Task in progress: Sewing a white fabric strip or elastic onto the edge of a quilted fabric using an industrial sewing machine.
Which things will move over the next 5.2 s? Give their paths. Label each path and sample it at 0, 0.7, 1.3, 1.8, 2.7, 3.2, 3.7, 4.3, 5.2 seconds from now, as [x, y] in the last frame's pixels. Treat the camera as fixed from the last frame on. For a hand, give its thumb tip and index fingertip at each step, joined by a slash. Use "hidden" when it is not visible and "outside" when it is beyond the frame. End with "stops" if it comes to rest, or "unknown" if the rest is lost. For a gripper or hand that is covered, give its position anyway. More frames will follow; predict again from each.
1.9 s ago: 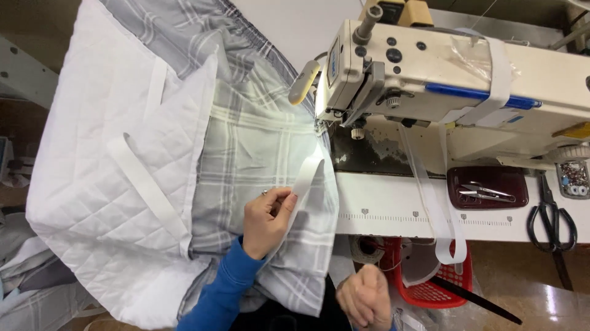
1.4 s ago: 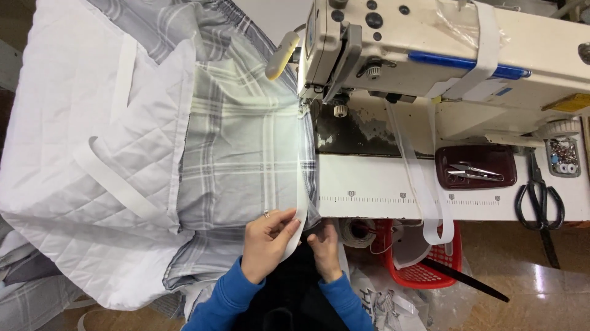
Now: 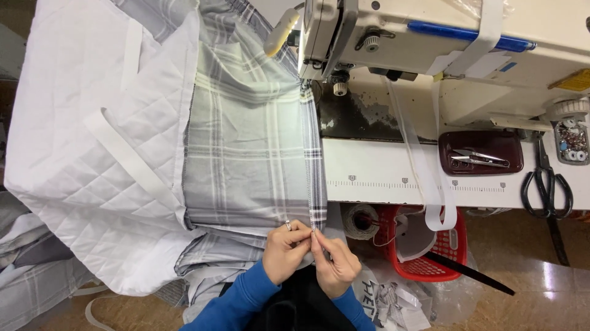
white quilted cover with gray plaid skirt: [180, 138] [167, 130] [172, 87] [176, 63] [168, 99] [210, 83] [169, 93] [167, 115] [161, 122]
white elastic strip: hidden [278, 253] [276, 230] [276, 181] [264, 175] [289, 173] [311, 171] [310, 177] [278, 265]
left hand: [313, 237]/[320, 236] [295, 96]/[284, 102] [299, 59]/[302, 26] [329, 23]/[308, 2] [105, 28]/outside outside [16, 46]/outside [297, 212]/[301, 201] [293, 247]/[288, 255]
right hand: [312, 237]/[316, 231] [312, 239]/[309, 217] [303, 211]/[292, 207] [308, 158]/[289, 153] [223, 236]/[238, 243] unknown

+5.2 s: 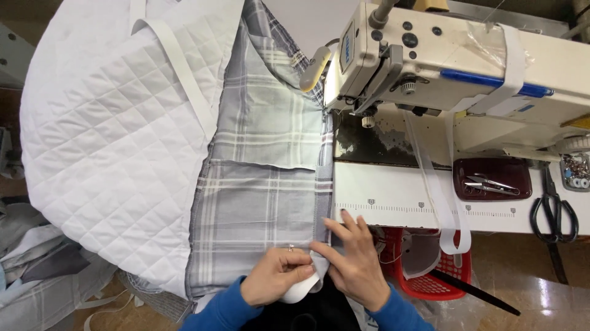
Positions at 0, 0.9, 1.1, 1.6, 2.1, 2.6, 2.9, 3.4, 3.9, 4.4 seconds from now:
white quilted cover with gray plaid skirt: [194, 147] [199, 105] [199, 96] [211, 84] [221, 71] [215, 71] [208, 94] [191, 114] [215, 111] [201, 116]
white elastic strip: [302, 288] [326, 245] [325, 227] [306, 202] [313, 178] [309, 160] [305, 177] [333, 190] [355, 200] [316, 174]
left hand: [315, 270]/[310, 278] [319, 87]/[331, 72] [328, 73]/[333, 71] [352, 56]/[342, 36] [353, 23]/[342, 7] [355, 34]/[358, 27] [343, 69]/[337, 73] [337, 47]/[333, 42] outside [69, 99]/[57, 119]
right hand: [328, 253]/[314, 242] [326, 254]/[311, 235] [327, 232]/[311, 219] [316, 185]/[311, 177] [321, 156]/[319, 146] [331, 158]/[323, 152] [323, 143]/[315, 138] unknown

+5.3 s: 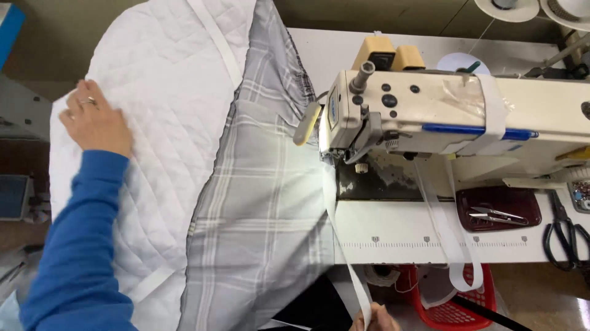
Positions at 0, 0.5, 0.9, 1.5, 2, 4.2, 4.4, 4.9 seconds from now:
white quilted cover with gray plaid skirt: [203, 170] [199, 201] [207, 199] [208, 199] [202, 186] [218, 209] [204, 211] [202, 199]
white elastic strip: [314, 232] [313, 245] [331, 325] outside [335, 316] [365, 317] [346, 296] [329, 282]
left hand: [125, 109]/[97, 91] [306, 282]/[308, 291] [338, 295]/[342, 288] [338, 329]/outside [311, 139]/[312, 110] [89, 179]/[60, 193] [34, 132]/[19, 146] [326, 302]/[319, 307]

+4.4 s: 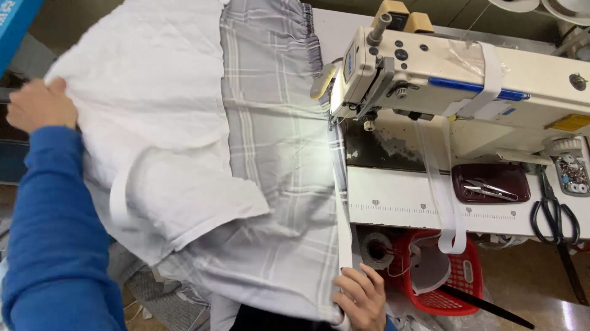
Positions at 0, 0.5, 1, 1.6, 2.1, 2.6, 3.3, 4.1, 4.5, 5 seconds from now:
white quilted cover with gray plaid skirt: [217, 161] [216, 149] [217, 161] [221, 156] [226, 156] [218, 141] [226, 106] [217, 93] [211, 100] [202, 131]
white elastic strip: [344, 239] [328, 234] [339, 244] [336, 283] [337, 292] [313, 270] [298, 202] [312, 169] [317, 179] [326, 203]
left hand: [61, 80]/[45, 92] [324, 249]/[318, 255] [336, 256]/[336, 239] [348, 260]/[353, 260] [346, 272]/[333, 278] [328, 116]/[328, 76] [341, 59]/[329, 50] [341, 52]/[348, 40] [338, 94]/[331, 94] [336, 66]/[318, 71]
right hand: [334, 310]/[335, 298] [316, 300]/[316, 285] [351, 264]/[344, 265] [349, 255]/[353, 253] [354, 261]/[342, 251] [341, 246]/[331, 242] [325, 181]/[319, 177] [340, 158]/[326, 148] [328, 170]/[323, 166] unknown

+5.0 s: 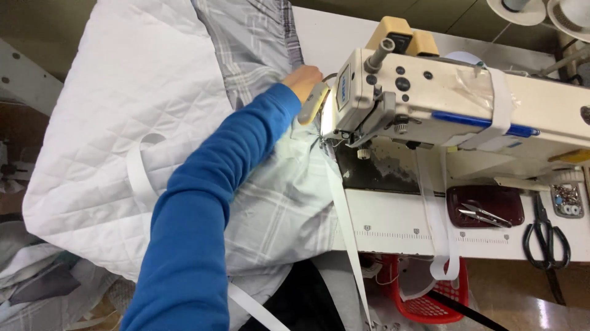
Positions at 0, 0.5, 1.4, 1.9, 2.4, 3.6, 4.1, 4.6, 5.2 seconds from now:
white quilted cover with gray plaid skirt: [180, 147] [190, 179] [199, 175] [199, 180] [199, 182] [206, 125] [193, 132] [186, 210] [198, 196]
white elastic strip: [315, 236] [322, 247] [323, 298] [314, 328] [308, 315] [299, 244] [273, 258] [361, 301] [320, 266]
left hand: [328, 78]/[309, 81] [277, 88]/[265, 95] [325, 288]/[332, 281] [322, 303]/[326, 311] [313, 298]/[312, 304] [332, 62]/[319, 49] [297, 77]/[303, 57] [263, 229]/[251, 190] [316, 278]/[320, 273]

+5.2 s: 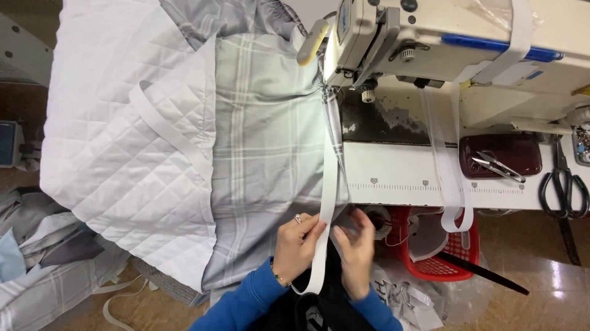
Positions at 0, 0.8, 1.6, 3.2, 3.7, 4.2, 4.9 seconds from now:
white quilted cover with gray plaid skirt: [203, 147] [208, 141] [197, 125] [208, 80] [203, 119] [201, 107] [205, 121]
white elastic strip: [326, 211] [317, 276] [312, 264] [310, 166] [278, 220] [344, 189] [336, 196]
left hand: [322, 222]/[326, 218] [335, 243]/[337, 249] [322, 83]/[319, 33] unknown
right hand: [341, 233]/[353, 221] [333, 231]/[335, 226] [331, 230]/[325, 223] [333, 125]/[321, 126] [254, 276]/[271, 277] [346, 254]/[350, 273] [330, 217]/[335, 208]

